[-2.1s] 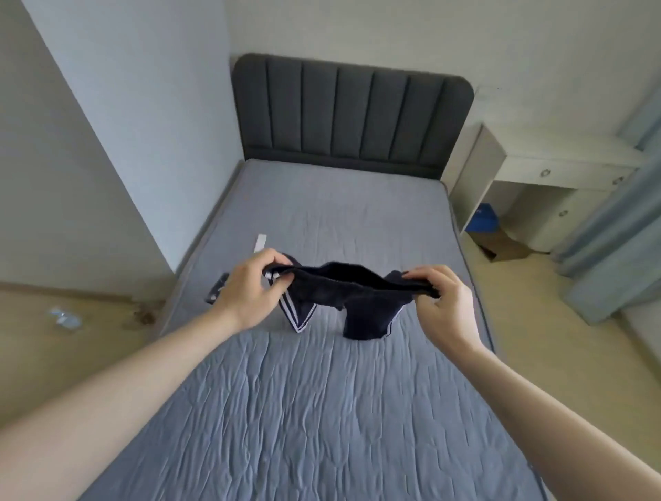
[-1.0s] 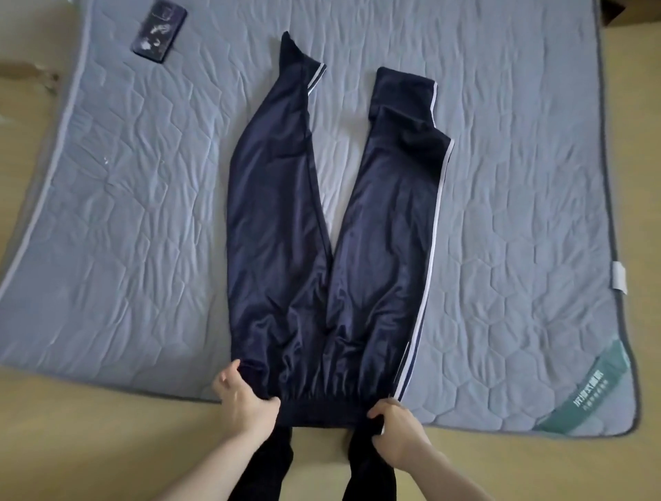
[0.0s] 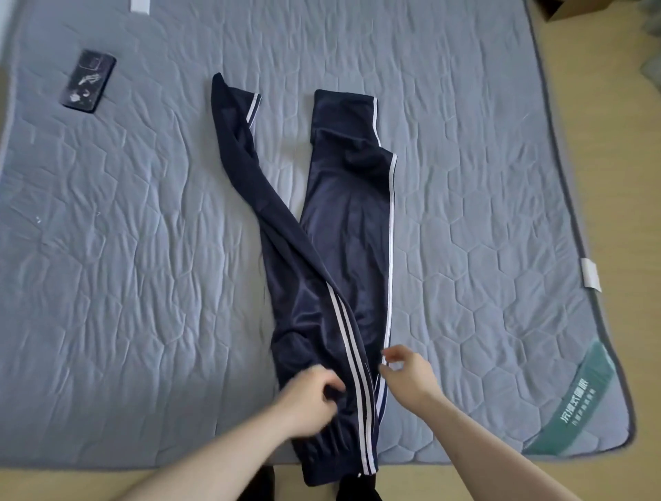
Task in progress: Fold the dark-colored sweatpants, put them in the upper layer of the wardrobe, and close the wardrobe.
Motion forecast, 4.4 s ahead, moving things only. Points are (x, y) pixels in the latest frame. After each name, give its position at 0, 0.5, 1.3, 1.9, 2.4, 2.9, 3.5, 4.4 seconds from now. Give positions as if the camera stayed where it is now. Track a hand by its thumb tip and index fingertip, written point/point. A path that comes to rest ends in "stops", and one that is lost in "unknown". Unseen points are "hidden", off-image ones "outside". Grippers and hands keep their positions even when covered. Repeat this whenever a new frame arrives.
navy sweatpants with white stripes: (330, 284) (333, 267) (328, 230) (321, 194) (342, 222) (335, 218) (339, 222) (342, 217)
left hand: (330, 402)/(344, 390) (257, 254)/(253, 240) (286, 224)/(226, 195) (296, 216)/(223, 206) (292, 226)/(218, 202) (292, 219)/(222, 209) (293, 225)/(220, 202) (291, 229)/(219, 200)
right hand: (384, 363)/(383, 353) (327, 282)/(332, 273) (311, 211)/(318, 188) (316, 110)/(307, 110) (350, 149)/(372, 136) (321, 168)/(344, 145) (378, 168)/(382, 163) (373, 124)/(371, 138)

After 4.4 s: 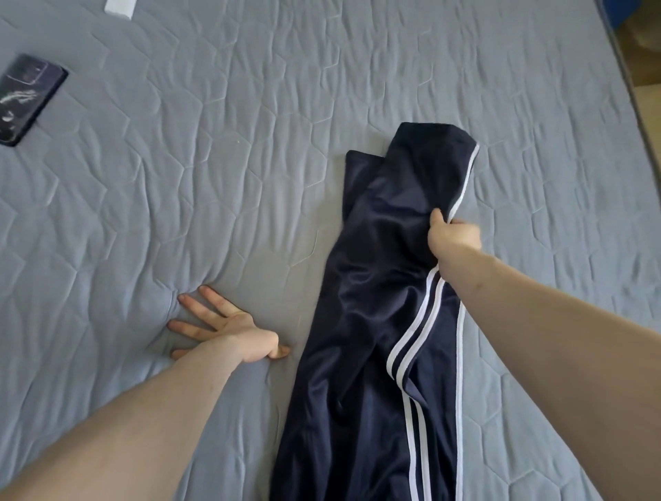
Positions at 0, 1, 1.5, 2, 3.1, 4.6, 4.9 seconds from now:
navy sweatpants with white stripes: (377, 341) (373, 467) (377, 468) outside (398, 397) outside outside
left hand: (297, 351)/(191, 297) outside/(236, 457) outside outside outside/(292, 488) outside outside
right hand: (437, 210)/(432, 229) (445, 498)/(462, 487) outside outside outside/(455, 497) outside outside

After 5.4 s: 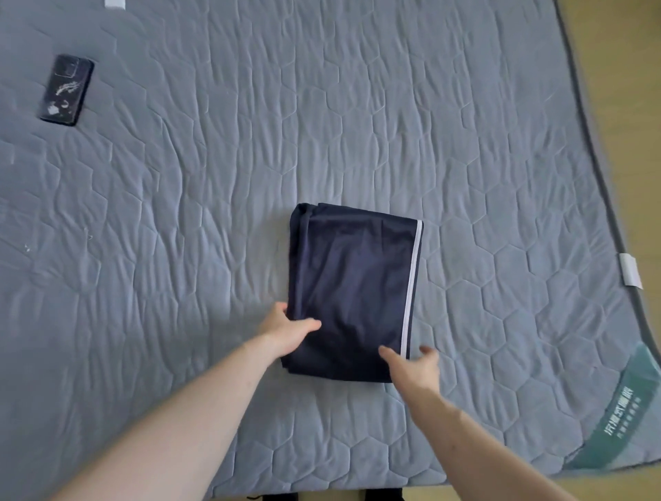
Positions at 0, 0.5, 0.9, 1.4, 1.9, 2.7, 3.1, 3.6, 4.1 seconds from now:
navy sweatpants with white stripes: (353, 292) (362, 335) (391, 352) (385, 370) (358, 497) hidden hidden hidden hidden
left hand: (320, 321)/(288, 306) (378, 425)/(371, 429) (353, 298)/(326, 260) (346, 355)/(335, 351) outside/(259, 489) unknown
right hand: (379, 349)/(416, 349) (422, 372)/(429, 369) (433, 368)/(457, 370) (422, 386)/(429, 378) (448, 495)/(450, 471) unknown

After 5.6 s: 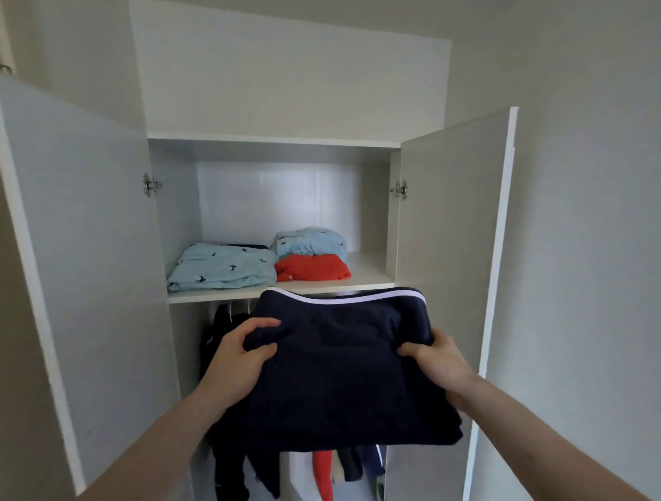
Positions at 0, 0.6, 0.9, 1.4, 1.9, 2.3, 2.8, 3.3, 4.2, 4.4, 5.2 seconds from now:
navy sweatpants with white stripes: (341, 370) (319, 283) (318, 263) (336, 239) (349, 239) (362, 241) (371, 248) (375, 248) (370, 245) (366, 250) (366, 250)
left hand: (274, 348)/(283, 325) (281, 266)/(285, 253) (288, 248)/(291, 236) (310, 227)/(314, 216) (333, 235)/(333, 221) (348, 245)/(353, 226) (339, 241)/(344, 231) (322, 247)/(319, 237) (322, 245)/(318, 239) (329, 243)/(327, 238) (308, 280)/(306, 267)
right hand: (399, 351)/(401, 337) (358, 280)/(361, 274) (354, 262)/(357, 258) (365, 230)/(367, 227) (370, 225)/(375, 224) (383, 224)/(387, 220) (358, 249)/(363, 248) (359, 251)/(366, 251) (348, 257)/(353, 251) (349, 257)/(352, 252) (326, 276)/(336, 264)

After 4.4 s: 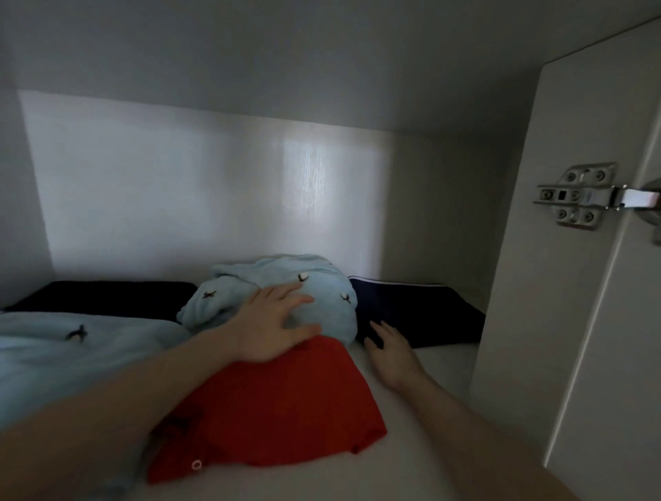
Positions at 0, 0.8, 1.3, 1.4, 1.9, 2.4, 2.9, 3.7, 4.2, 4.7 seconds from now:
white wardrobe door with black knob: (618, 382) (618, 382) (618, 382) (618, 382) (618, 382) (618, 382) (618, 382) (618, 382) (618, 382) outside
left hand: (320, 325)/(315, 298) (236, 494)/(240, 418) outside outside unknown
right hand: (366, 337)/(370, 320) (300, 462)/(334, 396) outside outside unknown

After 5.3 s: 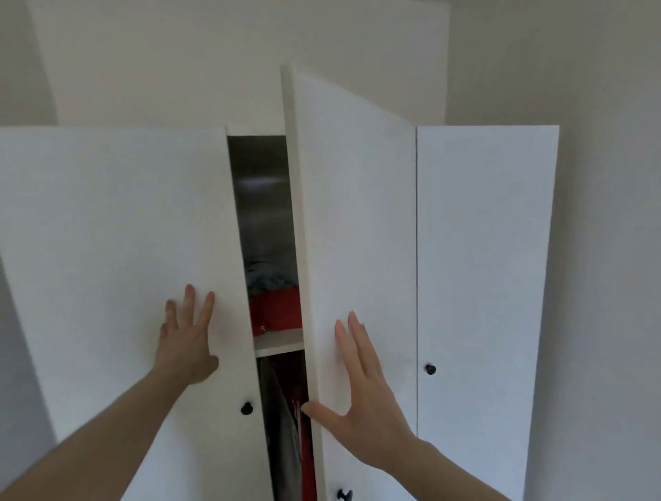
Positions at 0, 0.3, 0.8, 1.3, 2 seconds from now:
white wardrobe door with black knob: (139, 310) (137, 311) (147, 321) (149, 314) (162, 326)
white wardrobe door with black knob: (362, 294) (336, 286) (341, 285) (341, 287) (343, 294)
left hand: (217, 358)/(203, 290) (216, 359)/(203, 290) (204, 361)/(206, 291) (201, 362)/(206, 294) (203, 355)/(207, 289)
right hand: (304, 397)/(345, 321) (292, 359)/(316, 304) (288, 357)/(300, 304) (289, 351)/(301, 302) (301, 352)/(303, 300)

